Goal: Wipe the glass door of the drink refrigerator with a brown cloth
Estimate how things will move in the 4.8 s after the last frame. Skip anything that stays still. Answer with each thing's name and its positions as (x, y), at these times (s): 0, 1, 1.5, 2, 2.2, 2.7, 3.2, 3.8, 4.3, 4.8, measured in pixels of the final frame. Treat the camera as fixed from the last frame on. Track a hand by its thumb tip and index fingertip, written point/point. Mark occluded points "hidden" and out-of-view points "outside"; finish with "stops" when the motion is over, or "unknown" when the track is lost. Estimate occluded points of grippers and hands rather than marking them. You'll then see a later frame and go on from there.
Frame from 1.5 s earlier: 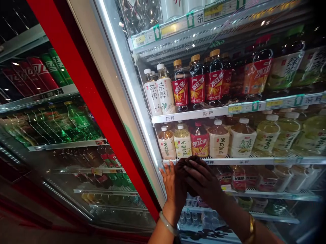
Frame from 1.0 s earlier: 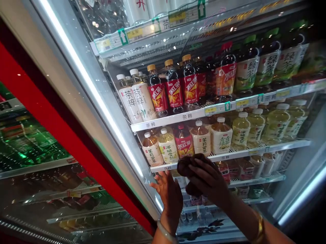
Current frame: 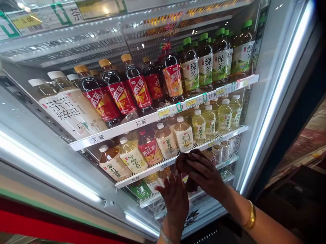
brown cloth: (187, 166) (245, 134) (249, 134) (255, 135) (255, 126) (267, 118) (278, 118) (287, 115) (281, 125) (276, 135)
left hand: (179, 183)/(177, 174) (215, 153)/(222, 139) (217, 152)/(223, 140) (229, 148)/(233, 135) (232, 146)/(233, 133) (254, 140)/(256, 126) (251, 141)/(257, 126) (283, 132)/(287, 116) (261, 144)/(266, 129) (247, 152)/(250, 136)
right hand: (191, 174)/(186, 173) (242, 142)/(244, 139) (243, 143)/(245, 140) (251, 140)/(252, 138) (256, 132)/(257, 130) (265, 128)/(267, 123) (272, 125)/(273, 120) (277, 126)/(276, 121) unknown

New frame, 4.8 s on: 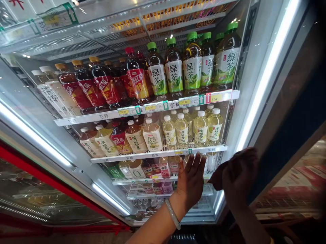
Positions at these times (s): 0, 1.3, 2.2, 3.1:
brown cloth: (233, 166) (190, 142) (162, 150) (130, 147)
left hand: (198, 172)/(204, 157) (180, 170)/(181, 154) (161, 166)/(165, 157) (135, 163)/(130, 155)
right hand: (222, 165)/(231, 154) (185, 159)/(187, 147) unknown

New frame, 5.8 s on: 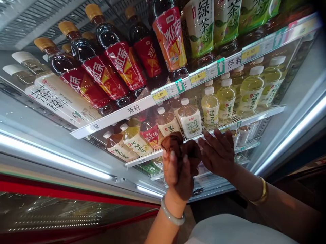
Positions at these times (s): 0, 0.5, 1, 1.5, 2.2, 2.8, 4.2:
brown cloth: (181, 148) (175, 150) (178, 148) (166, 157) (140, 160) (159, 164) (145, 175)
left hand: (188, 163)/(181, 157) (190, 163)/(184, 156) (191, 165)/(191, 162) (174, 169)/(172, 169) (151, 173)/(140, 173) (166, 178)/(164, 176) (152, 186)/(147, 186)
right hand: (204, 152)/(197, 140) (203, 150)/(199, 141) (191, 158)/(189, 143) (181, 162)/(175, 150) (176, 162)/(166, 155) (171, 169)/(163, 157) (158, 175)/(149, 168)

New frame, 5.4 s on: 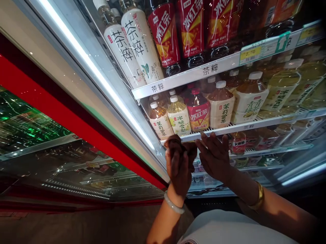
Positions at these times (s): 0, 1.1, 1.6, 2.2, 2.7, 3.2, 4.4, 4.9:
brown cloth: (180, 148) hidden (172, 144) (154, 129) (153, 126) (183, 118) (278, 45) outside
right hand: (201, 152)/(197, 140) (197, 152)/(192, 142) (195, 151)/(190, 140) (197, 130)/(190, 114) (202, 133)/(192, 118) (222, 114)/(212, 98) (325, 66)/outside outside

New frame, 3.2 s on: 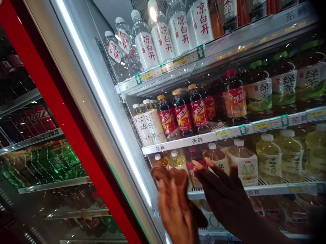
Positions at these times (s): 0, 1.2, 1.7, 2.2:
brown cloth: (176, 183) (219, 155) (278, 140) (311, 150)
left hand: (176, 197)/(173, 184) (228, 176)/(230, 161) (325, 205)/(292, 157) (253, 162)/(253, 136)
right hand: (205, 187)/(194, 173) (270, 161)/(266, 146) (325, 197)/(308, 156) (308, 162)/(323, 137)

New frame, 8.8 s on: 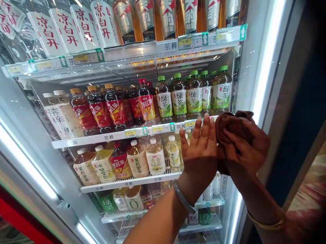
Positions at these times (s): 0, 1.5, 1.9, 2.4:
brown cloth: hidden (252, 92) (255, 77) (253, 56)
left hand: (211, 141)/(212, 122) (238, 111)/(239, 86) (225, 91)/(233, 57) (220, 84)/(229, 49)

